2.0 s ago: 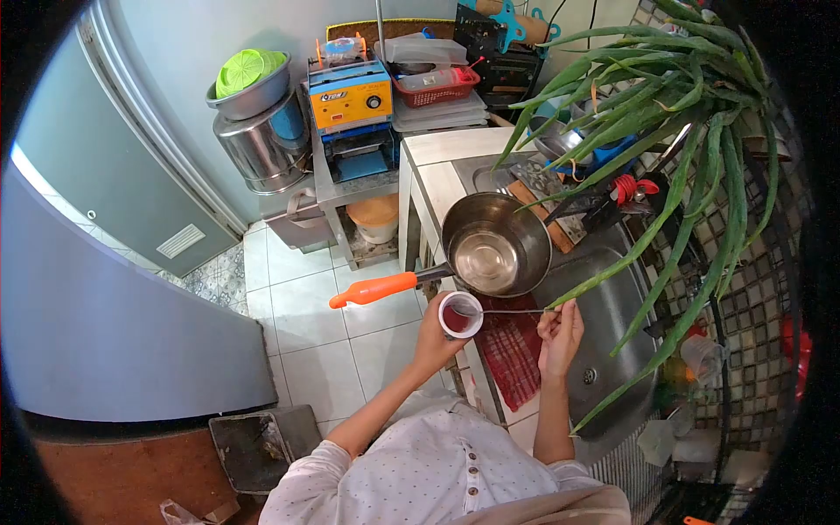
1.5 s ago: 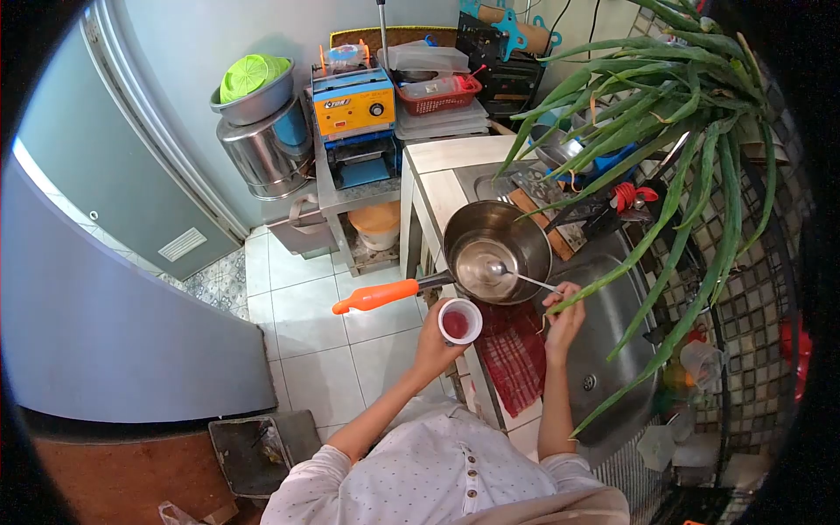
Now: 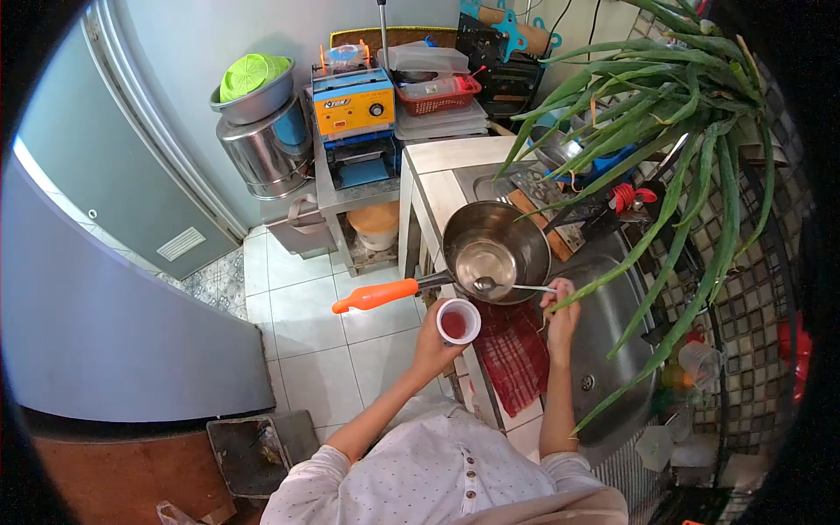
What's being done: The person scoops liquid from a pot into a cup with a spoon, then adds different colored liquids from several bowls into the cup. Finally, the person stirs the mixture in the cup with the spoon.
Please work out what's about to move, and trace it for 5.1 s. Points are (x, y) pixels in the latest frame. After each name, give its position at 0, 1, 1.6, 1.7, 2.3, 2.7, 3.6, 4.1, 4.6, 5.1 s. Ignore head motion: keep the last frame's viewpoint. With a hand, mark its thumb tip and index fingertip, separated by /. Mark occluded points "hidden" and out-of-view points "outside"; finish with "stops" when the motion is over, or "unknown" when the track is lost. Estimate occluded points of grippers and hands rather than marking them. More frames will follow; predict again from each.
long metal spoon: (518, 286) (517, 309) (504, 289) (503, 288) (507, 303) (530, 288) (514, 297) (534, 289) (510, 292) (523, 313)
right hand: (564, 282)/(550, 288) (585, 298)/(570, 303) (554, 284)/(542, 289) (557, 287)/(547, 290) (575, 293)/(563, 300) (588, 295)/(574, 301) (580, 291)/(570, 299) (588, 293)/(575, 301) (565, 286)/(556, 292) (587, 310)/(576, 317)

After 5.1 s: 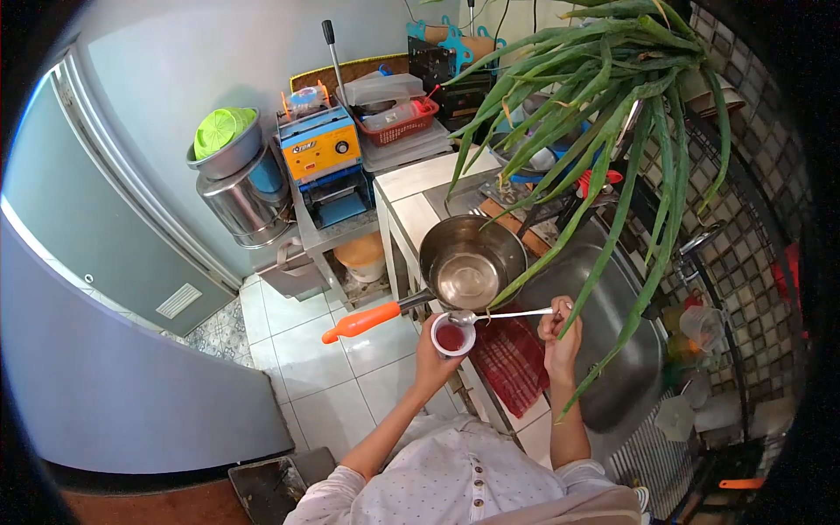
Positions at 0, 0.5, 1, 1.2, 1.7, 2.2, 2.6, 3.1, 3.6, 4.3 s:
long metal spoon: (504, 315) (499, 330) (496, 328) (491, 327) (495, 295) (497, 294) (500, 309) (502, 293) (485, 296) (490, 319)
right hand: (566, 300)/(557, 309) (563, 310)/(549, 325) (556, 312)/(544, 325) (562, 309)/(547, 322) (538, 286)/(525, 291) (553, 284)/(543, 289) (565, 293)/(552, 301) (561, 285)/(545, 291) (539, 289)/(528, 293) (559, 308)/(543, 315)

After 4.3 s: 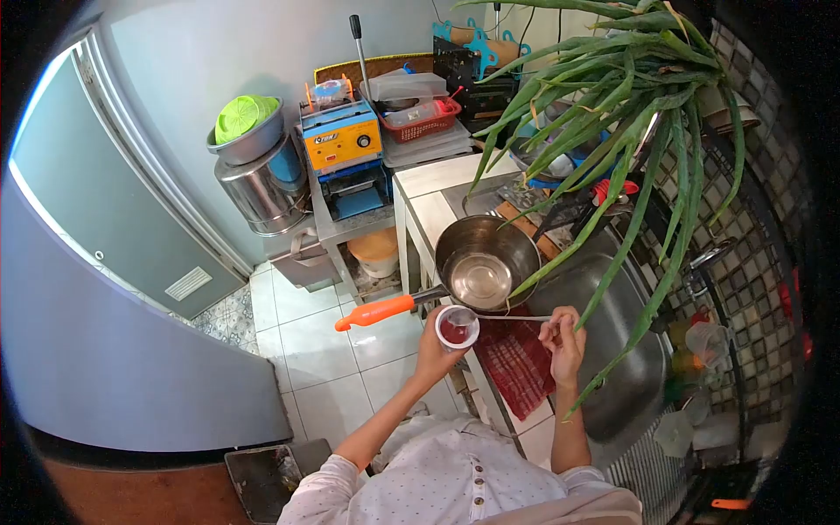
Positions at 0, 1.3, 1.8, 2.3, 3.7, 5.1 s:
long metal spoon: (503, 318) (506, 315) (503, 298) (501, 294) (493, 296) (494, 298)
right hand: (570, 312)/(555, 318) (571, 300)/(556, 309) (542, 291)/(532, 297) (558, 292)/(550, 295) (543, 293)/(532, 295) (536, 290)/(524, 297)

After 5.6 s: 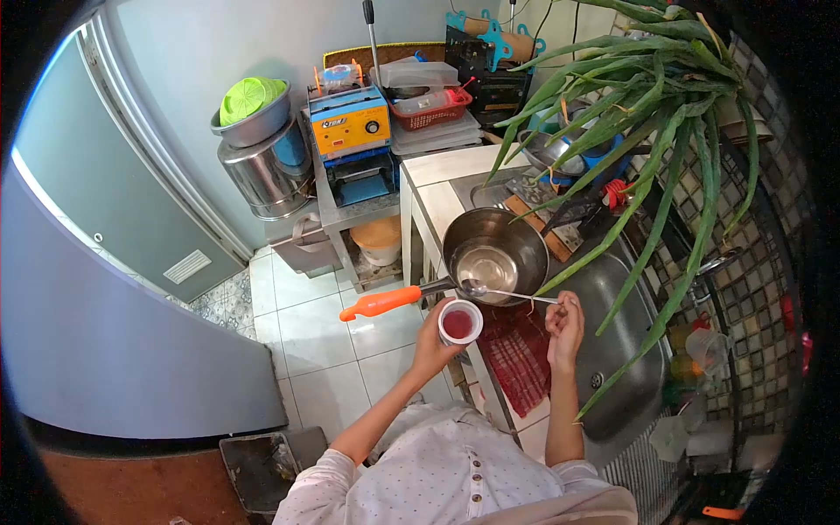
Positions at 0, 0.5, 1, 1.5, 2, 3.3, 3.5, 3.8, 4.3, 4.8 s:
long metal spoon: (511, 294) (507, 318) (508, 288) (506, 290) (516, 309) (503, 287) (509, 289) (515, 305) (521, 285) (502, 289)
right hand: (570, 297)/(560, 298) (566, 312)/(554, 314) (549, 287)/(537, 290) (562, 291)/(553, 293) (574, 303)/(564, 309) (558, 289)/(551, 293) (569, 291)/(561, 295) (578, 299)/(565, 305) (575, 288)/(563, 293) (553, 286)/(545, 290)

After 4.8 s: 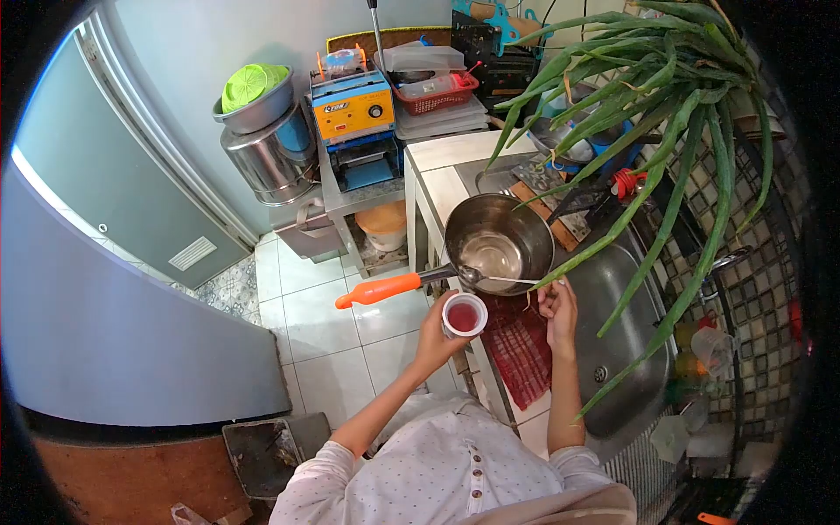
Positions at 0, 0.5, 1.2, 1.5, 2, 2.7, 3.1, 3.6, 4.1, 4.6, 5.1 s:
long metal spoon: (505, 278) (521, 289) (511, 310) (511, 309) (511, 308) (510, 311) (511, 310) (512, 310) (512, 310) (512, 310) (526, 278)
right hand: (558, 276)/(550, 280) (583, 290)/(575, 294) (577, 301)/(563, 310) (581, 298)/(564, 308) (582, 297)/(564, 307) (580, 298)/(563, 310) (582, 298)/(564, 309) (583, 300)/(565, 311) (581, 303)/(563, 315) (578, 307)/(559, 318) (582, 283)/(564, 285)

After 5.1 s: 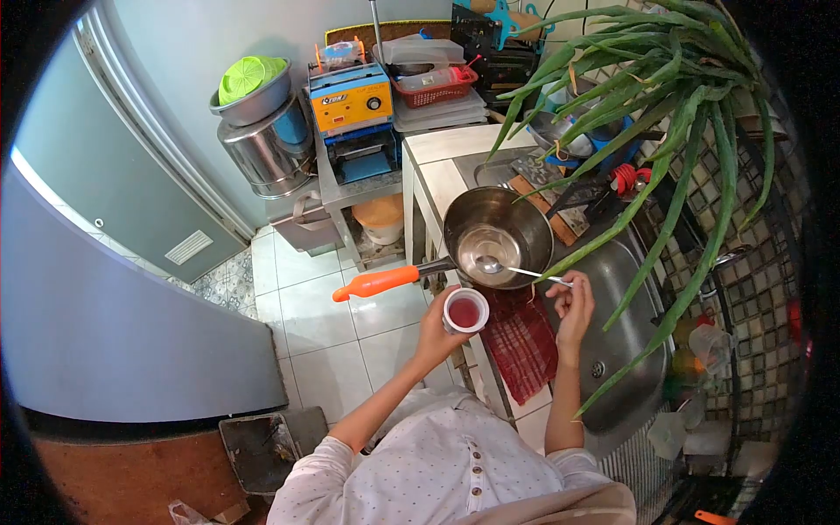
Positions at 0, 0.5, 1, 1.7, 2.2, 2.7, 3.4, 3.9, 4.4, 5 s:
long metal spoon: (525, 272) (509, 272) (519, 290) (518, 271) (507, 274) (518, 287) (521, 270) (508, 274) (519, 295) (516, 271)
right hand: (582, 278)/(564, 279) (568, 272)/(553, 275) (587, 283)/(569, 287) (570, 270)/(554, 274) (568, 273)/(556, 276) (588, 282)/(572, 286) (572, 272)/(558, 276) (565, 277)/(555, 280) (587, 290)/(574, 294) (572, 275)/(559, 278)

